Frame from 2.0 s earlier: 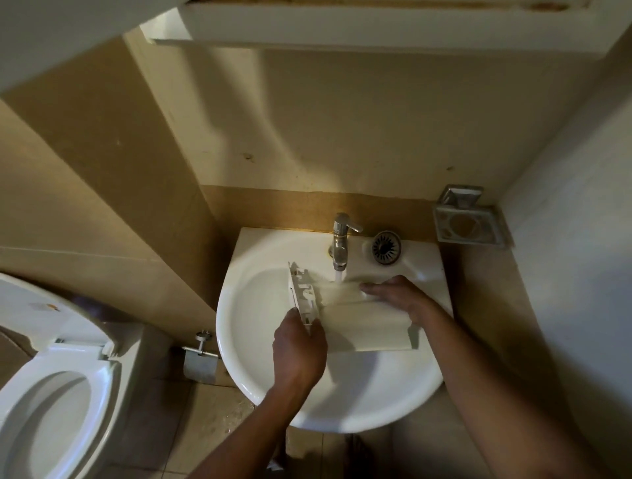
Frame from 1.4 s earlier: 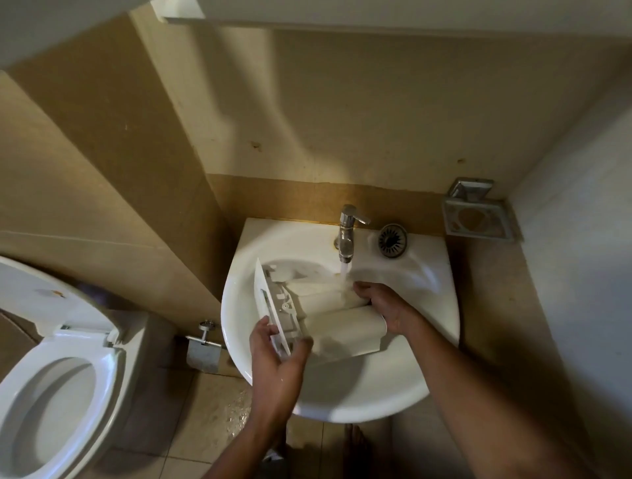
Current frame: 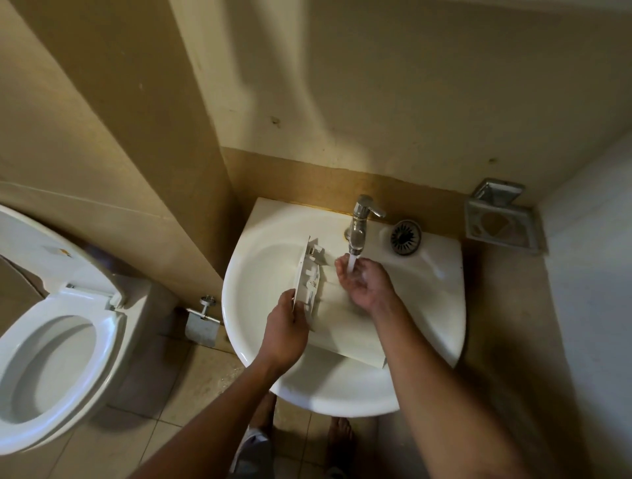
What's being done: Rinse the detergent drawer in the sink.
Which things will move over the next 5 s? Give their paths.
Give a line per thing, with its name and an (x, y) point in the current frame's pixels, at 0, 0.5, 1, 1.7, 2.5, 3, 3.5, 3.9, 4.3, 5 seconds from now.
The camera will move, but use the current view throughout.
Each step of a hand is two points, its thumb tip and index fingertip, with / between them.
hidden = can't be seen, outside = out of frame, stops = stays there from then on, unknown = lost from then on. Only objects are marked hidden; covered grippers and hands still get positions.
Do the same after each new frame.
white detergent drawer with blue insert: (341, 314) (347, 313) (334, 291) (353, 323) (362, 332) (322, 323) (332, 331) (338, 330) (335, 327) (369, 320)
left hand: (297, 299)/(302, 293) (296, 301)/(305, 312) (296, 298)/(307, 312) (316, 321)/(324, 327) (332, 282)/(338, 284) (336, 267)/(330, 271) (360, 264)/(352, 265) (358, 273)/(352, 267) (343, 264)/(340, 268) (354, 266)/(341, 273)
right hand: (347, 264)/(341, 261) (370, 281)/(362, 279) (323, 311)/(321, 326) (394, 314)/(394, 322) (375, 362)/(379, 355) (313, 341)/(339, 346) (326, 356)/(351, 349) (338, 350)/(366, 338) (335, 347)/(363, 335) (372, 333)/(401, 336)

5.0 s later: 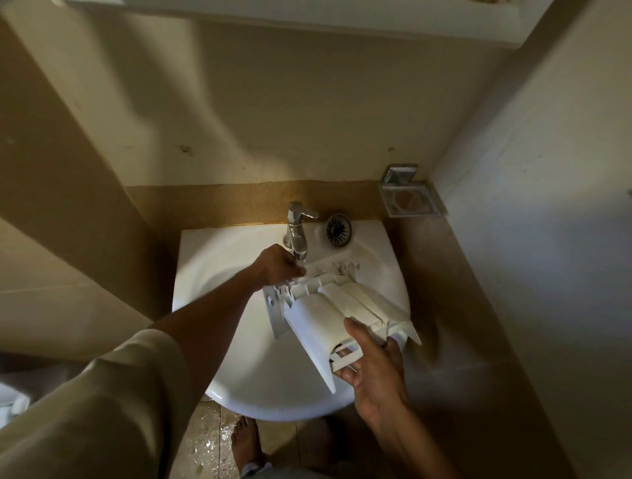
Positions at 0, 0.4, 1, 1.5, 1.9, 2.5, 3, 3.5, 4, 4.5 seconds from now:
white detergent drawer with blue insert: (334, 314) (338, 300) (340, 293) (340, 295) (334, 306) (316, 305) (328, 305) (301, 302) (314, 304) (331, 300)
left hand: (303, 271)/(293, 281) (293, 268)/(294, 269) (300, 267)/(301, 276) (288, 273)/(297, 277) (300, 292)/(307, 312) (258, 292)/(297, 311) (293, 289)/(303, 311) (257, 297)/(256, 295) (281, 284)/(277, 295) (280, 282)/(289, 289)
right hand: (344, 325)/(366, 318) (344, 308)/(368, 308) (340, 300)/(357, 304) (338, 305)/(356, 305) (318, 322)/(356, 294) (347, 337)/(304, 292) (371, 372)/(323, 319) (346, 328)/(298, 296) (363, 313)/(311, 275) (374, 308)/(328, 265)

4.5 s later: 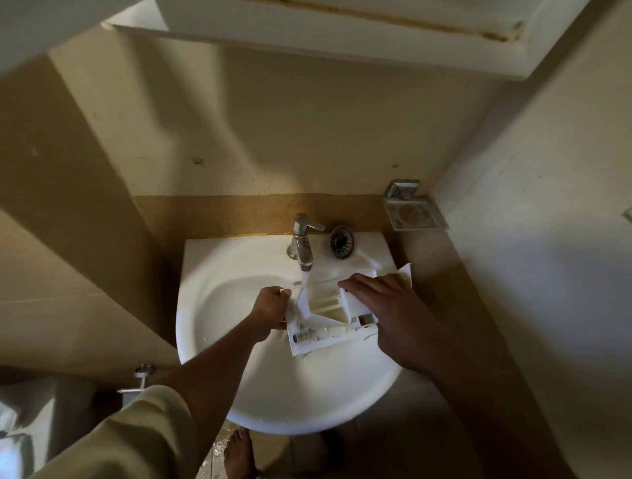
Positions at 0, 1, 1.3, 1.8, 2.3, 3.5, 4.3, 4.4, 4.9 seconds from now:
white detergent drawer with blue insert: (338, 311) (297, 321) (302, 333) (329, 305) (362, 299) (327, 324) (343, 304) stops
left hand: (285, 292)/(293, 300) (244, 281)/(242, 295) (238, 298)/(239, 311) (277, 307)/(281, 305) (297, 276)/(309, 286) (297, 287)/(298, 293) (278, 294)/(290, 303) (278, 287)/(286, 296) (291, 268)/(296, 286)
right hand: (383, 320)/(339, 277) (344, 350)/(344, 293) (363, 301)/(364, 300) (372, 264)/(373, 277) (436, 281)/(429, 280) (331, 352)/(334, 330) (330, 314)/(336, 304) (352, 320)/(353, 318) (360, 311)/(378, 275)

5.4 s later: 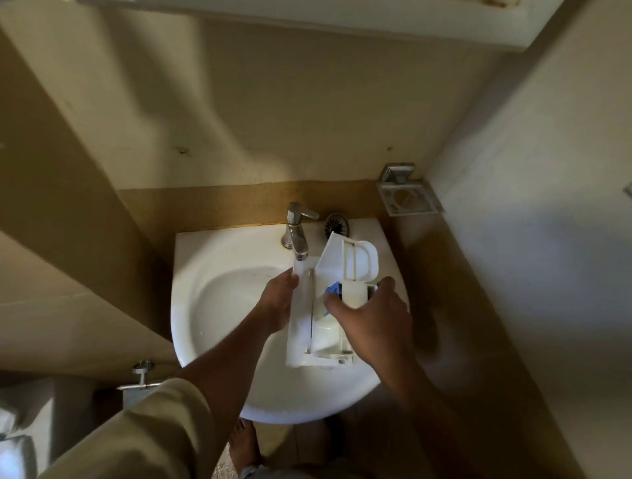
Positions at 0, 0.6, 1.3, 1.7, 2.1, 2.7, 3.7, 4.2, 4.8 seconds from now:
white detergent drawer with blue insert: (331, 298) (324, 320) (282, 324) (279, 329) (277, 331) (278, 326) (276, 326) (282, 320) (276, 328)
left hand: (296, 276)/(311, 275) (271, 279)/(299, 305) (218, 300)/(239, 321) (221, 320)/(240, 331) (215, 322)/(232, 330) (220, 324)/(241, 327) (215, 319)/(233, 321) (220, 314)/(238, 316) (218, 321)/(237, 326)
right hand: (324, 293)/(365, 290) (369, 326)/(360, 322) (321, 307)/(317, 315) (301, 262)/(292, 261) (287, 264)/(289, 262) (303, 265)/(298, 265) (299, 270)/(294, 267) (304, 278)/(295, 282) (282, 301)/(283, 303)

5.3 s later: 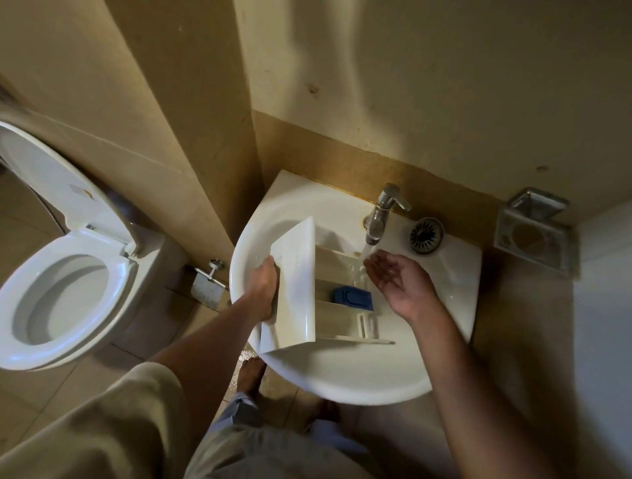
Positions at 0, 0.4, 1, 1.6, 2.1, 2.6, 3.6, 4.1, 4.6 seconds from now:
white detergent drawer with blue insert: (322, 292) (314, 289) (326, 289) (342, 293) (384, 260) (371, 281) (425, 319) (347, 363) (394, 400)
left hand: (271, 256)/(282, 269) (266, 252)/(274, 263) (272, 250)/(281, 262) (282, 263)/(290, 275) (350, 226)/(345, 232) (344, 236)/(346, 241) (379, 235)/(371, 254) (313, 326)/(292, 322) (311, 365)/(288, 321)
right hand: (385, 262)/(376, 257) (334, 280)/(325, 277) (386, 213)/(391, 201) (362, 256)/(360, 269) (454, 237)/(453, 245) (432, 260)/(443, 262) (571, 290)/(520, 282) (417, 362)/(409, 359) (501, 415)/(534, 415)

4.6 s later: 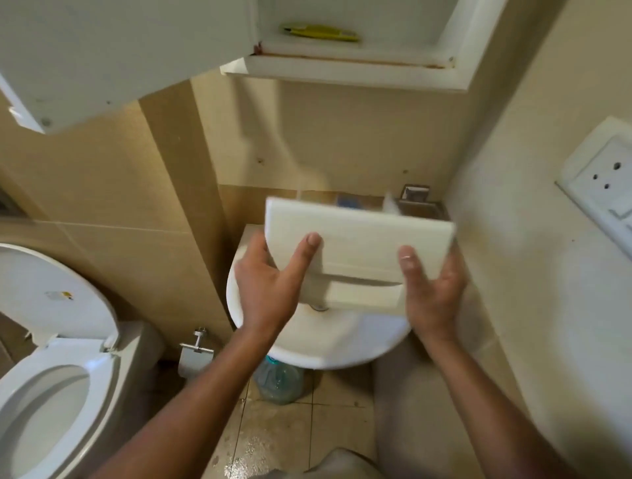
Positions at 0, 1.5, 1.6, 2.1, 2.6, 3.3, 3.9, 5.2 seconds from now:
white detergent drawer with blue insert: (355, 253) (348, 287) (364, 235) (343, 316) (347, 289) (349, 294) (372, 175) (391, 173)
left hand: (313, 235)/(295, 242) (313, 258)/(302, 272) (320, 199)/(308, 222) (306, 282)/(297, 297) (338, 232)/(329, 228) (339, 203)/(334, 185) (294, 189)/(302, 192) (314, 188)/(324, 181)
right hand: (400, 242)/(410, 235) (395, 262)/(392, 263) (423, 204)/(422, 201) (386, 288)/(382, 299) (375, 276)/(386, 206) (385, 272)/(381, 289) (442, 184)/(423, 203) (448, 186)/(435, 203)

